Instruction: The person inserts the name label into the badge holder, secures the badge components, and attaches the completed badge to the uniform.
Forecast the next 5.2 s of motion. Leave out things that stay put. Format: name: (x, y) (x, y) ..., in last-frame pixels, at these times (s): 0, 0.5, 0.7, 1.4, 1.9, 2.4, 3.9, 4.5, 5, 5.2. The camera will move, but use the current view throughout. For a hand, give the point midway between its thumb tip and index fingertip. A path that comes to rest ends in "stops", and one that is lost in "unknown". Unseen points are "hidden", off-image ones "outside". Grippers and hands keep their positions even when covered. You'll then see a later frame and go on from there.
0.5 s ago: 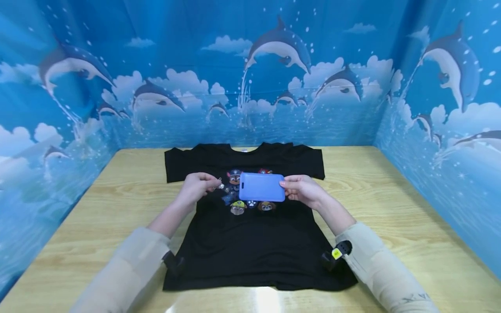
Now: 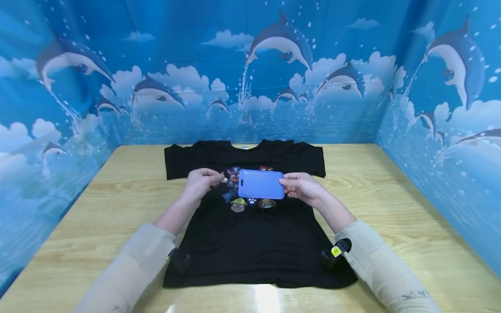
blue badge holder: (261, 184) (261, 183) (261, 183) (259, 184) (261, 184) (263, 184) (261, 199) (265, 206) (264, 201) (264, 201)
metal badge clip with pin: (225, 179) (230, 177) (231, 178) (231, 179) (233, 178) (235, 179) (253, 179) (256, 174) stops
left hand: (221, 177) (224, 176) (225, 176) (225, 177) (227, 176) (229, 175) (250, 175) (255, 169) (249, 169) (254, 174)
right hand: (279, 182) (279, 181) (279, 181) (278, 181) (280, 181) (281, 182) (266, 184) (259, 189) (261, 184) (260, 184)

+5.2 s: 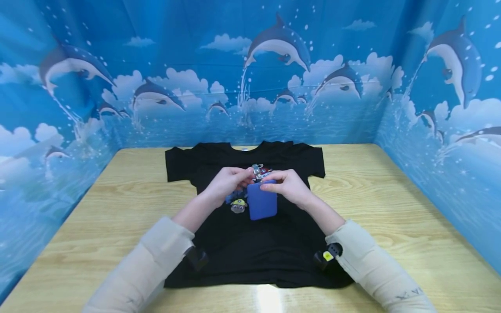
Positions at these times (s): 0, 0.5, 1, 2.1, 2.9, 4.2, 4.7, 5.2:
left hand: (253, 174) (261, 174) (263, 175) (262, 175) (261, 174) (263, 176) (262, 179) (262, 185)

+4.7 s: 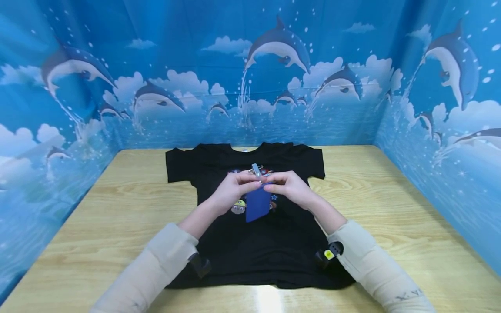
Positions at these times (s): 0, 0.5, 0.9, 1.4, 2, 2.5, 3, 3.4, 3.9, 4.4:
right hand: (262, 185) (261, 185) (263, 173) (257, 176) (260, 171) stops

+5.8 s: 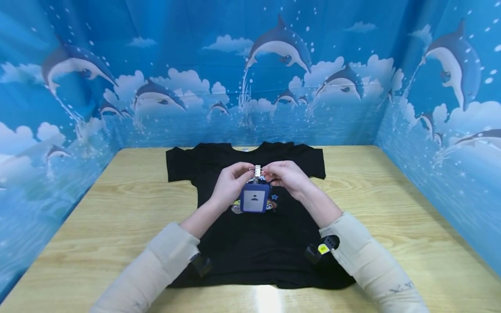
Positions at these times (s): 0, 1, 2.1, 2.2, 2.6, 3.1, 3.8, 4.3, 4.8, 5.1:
blue badge holder: (254, 199) (254, 199) (255, 199) (255, 199) (255, 198) (255, 198) (265, 201) stops

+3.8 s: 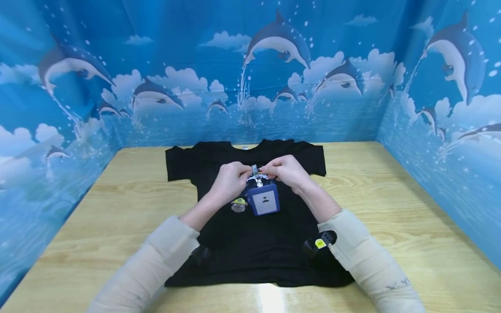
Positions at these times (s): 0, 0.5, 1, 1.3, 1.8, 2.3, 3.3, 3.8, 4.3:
blue badge holder: (264, 200) (264, 200) (263, 198) (263, 198) (262, 197) (259, 197) (266, 190) stops
metal badge clip with pin: (256, 173) (257, 170) (258, 171) (258, 171) (258, 168) (258, 165) (268, 160) (265, 163) (265, 165)
left hand: (251, 173) (253, 170) (255, 169) (255, 167) (255, 164) (254, 162) (264, 159) (262, 161) (261, 164)
right hand: (262, 169) (262, 171) (261, 169) (262, 168) (262, 168) (267, 179) (288, 153) (278, 160) (280, 164)

